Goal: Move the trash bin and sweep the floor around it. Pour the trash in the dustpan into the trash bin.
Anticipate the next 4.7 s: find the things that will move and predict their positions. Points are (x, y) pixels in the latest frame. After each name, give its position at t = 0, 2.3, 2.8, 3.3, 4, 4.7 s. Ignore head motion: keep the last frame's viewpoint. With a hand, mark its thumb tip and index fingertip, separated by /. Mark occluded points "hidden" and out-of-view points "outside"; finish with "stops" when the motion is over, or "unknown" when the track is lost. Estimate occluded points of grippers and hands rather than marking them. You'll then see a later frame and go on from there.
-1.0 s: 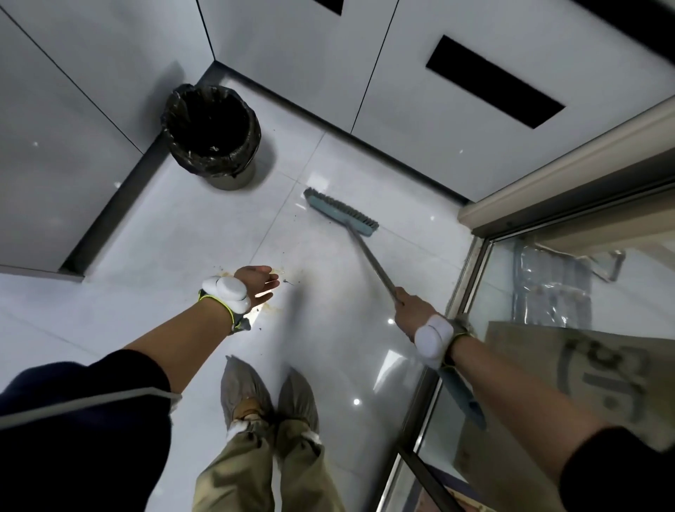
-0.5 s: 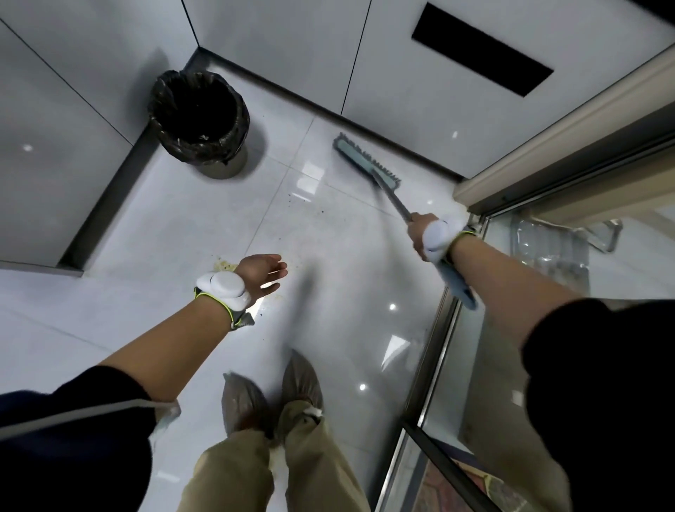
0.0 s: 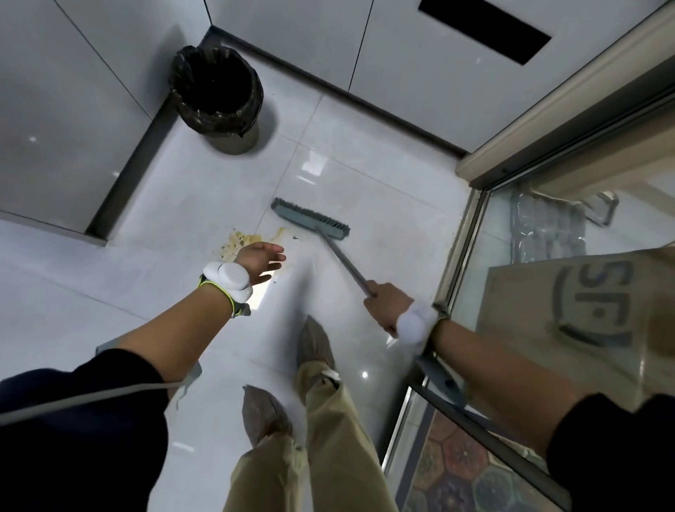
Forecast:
gray-blue broom: (322, 233) (256, 309) (221, 309) (174, 309) (44, 452) (167, 290)
gray-blue long-handled dustpan: hidden outside outside outside outside (25, 469)
left hand: (268, 255)/(281, 253) (142, 355)/(156, 357) (97, 382)/(110, 381) outside outside outside
right hand: (372, 295)/(367, 288) (299, 342)/(293, 365) unknown

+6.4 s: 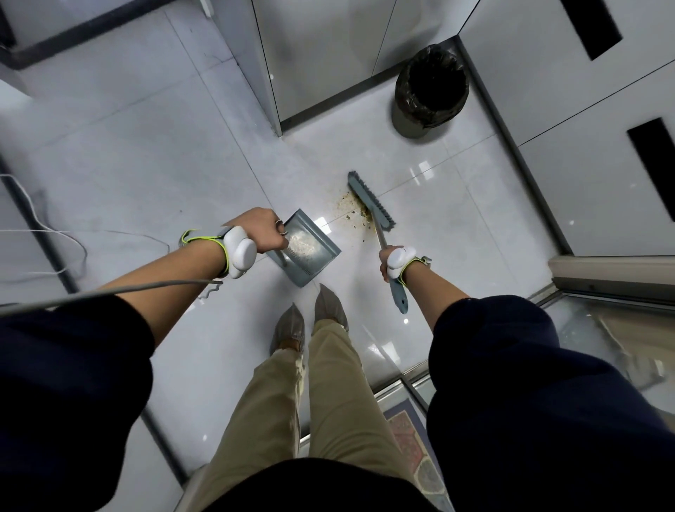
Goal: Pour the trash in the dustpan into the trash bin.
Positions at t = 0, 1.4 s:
gray-blue broom: (374, 214) (326, 251)
gray-blue long-handled dustpan: (301, 248) (289, 265)
right hand: (385, 259)/(385, 256) (356, 282)/(350, 287)

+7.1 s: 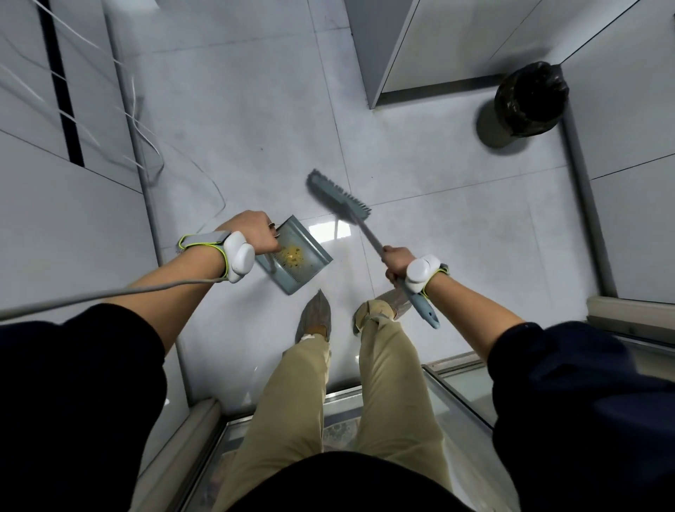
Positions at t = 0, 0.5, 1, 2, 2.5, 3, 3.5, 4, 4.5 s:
gray-blue broom: (351, 211) (341, 234) (329, 260) (480, 237) (657, 200) outside (640, 84) (674, 62) (654, 99)
gray-blue long-handled dustpan: (291, 255) (295, 260) (301, 263) (430, 257) (632, 186) outside outside outside outside
left hand: (272, 244)/(260, 239) (280, 253)/(268, 244) (286, 256)/(272, 248) (427, 201)/(425, 203) outside/(672, 106) outside outside outside outside

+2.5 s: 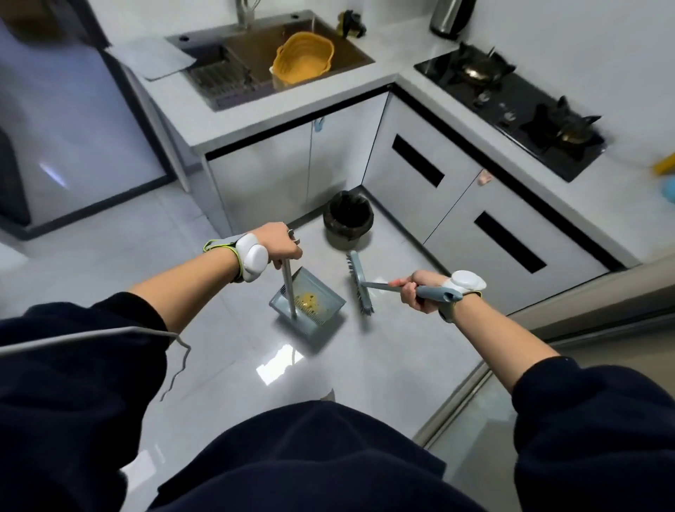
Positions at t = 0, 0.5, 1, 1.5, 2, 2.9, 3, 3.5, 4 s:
gray-blue broom: (366, 284) (382, 253) (342, 215) (363, 193) (372, 211) (371, 197) (370, 199) (375, 205) (376, 208)
gray-blue long-handled dustpan: (304, 301) (356, 200) (372, 139) (388, 128) (381, 121) (374, 120) (372, 119) (371, 118) (376, 115)
left hand: (300, 250)/(292, 256) (355, 153)/(348, 163) (389, 105)/(369, 122) (360, 100)/(354, 104) (336, 102)/(333, 101) (300, 108)/(300, 101) (299, 108)/(299, 100) (297, 112)/(297, 105) (297, 115)/(297, 108)
right hand: (411, 288)/(398, 283) (390, 239)/(383, 242) (361, 185)/(354, 199) (381, 178)/(367, 189) (380, 190)/(373, 201) (379, 191)/(374, 191) (380, 191)/(374, 192) (385, 196)/(379, 198) (386, 198)/(379, 200)

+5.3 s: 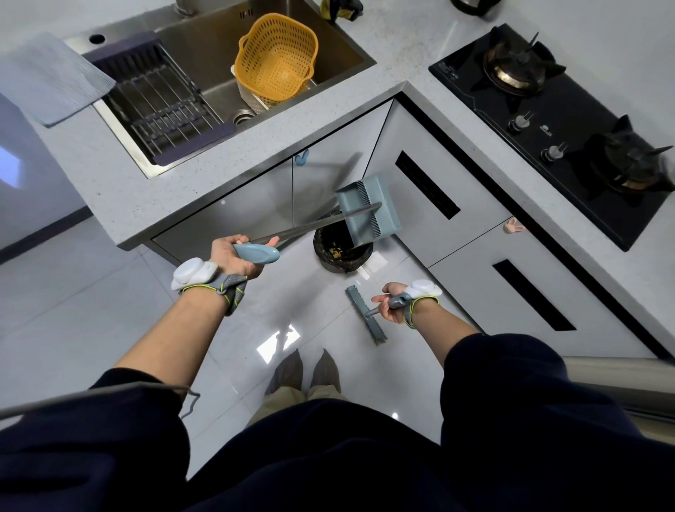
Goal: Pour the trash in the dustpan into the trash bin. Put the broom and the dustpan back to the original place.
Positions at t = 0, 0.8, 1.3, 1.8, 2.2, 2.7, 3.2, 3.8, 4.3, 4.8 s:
gray-blue broom: (369, 314) (367, 312) (371, 320) (376, 325) (352, 353) (304, 422) (302, 464) (267, 426) (215, 425) (206, 436)
gray-blue long-handled dustpan: (365, 211) (353, 228) (363, 225) (376, 243) (332, 295) (271, 391) (236, 432) (215, 453) (221, 438) (216, 448)
left hand: (249, 245)/(241, 244) (246, 256)/(240, 258) (255, 257)/(249, 257) (276, 234)/(276, 241) (241, 248)/(237, 257) (184, 315)/(168, 336) (207, 398)/(210, 398) (214, 427)/(205, 439) (232, 435)/(225, 432) (223, 436)/(228, 427)
right hand: (385, 295)/(373, 303) (384, 293)/(373, 303) (385, 300)/(376, 309) (406, 314)/(393, 317) (385, 325)/(376, 334) (339, 410)/(330, 410) (325, 441)/(324, 440) (300, 420)/(280, 416) (245, 423)/(229, 427) (221, 431)/(215, 439)

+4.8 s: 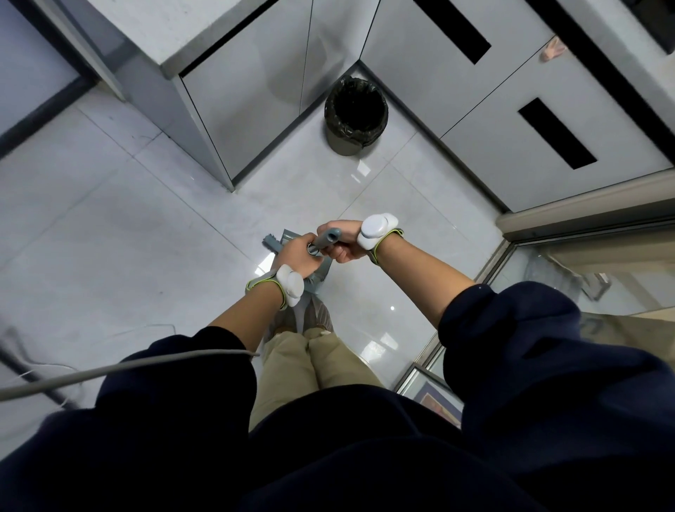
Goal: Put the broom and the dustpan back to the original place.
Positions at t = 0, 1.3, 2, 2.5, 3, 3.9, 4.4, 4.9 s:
gray-blue broom: (314, 248) (309, 260) (205, 244) outside outside outside outside outside
gray-blue long-handled dustpan: (314, 270) (308, 273) (235, 279) (31, 257) outside outside outside outside
left hand: (319, 258)/(319, 252) (316, 273)/(318, 267) (196, 238)/(207, 227) outside outside outside outside outside
right hand: (323, 246)/(328, 244) (307, 256)/(311, 263) (225, 253)/(199, 222) (13, 217)/outside outside outside outside outside

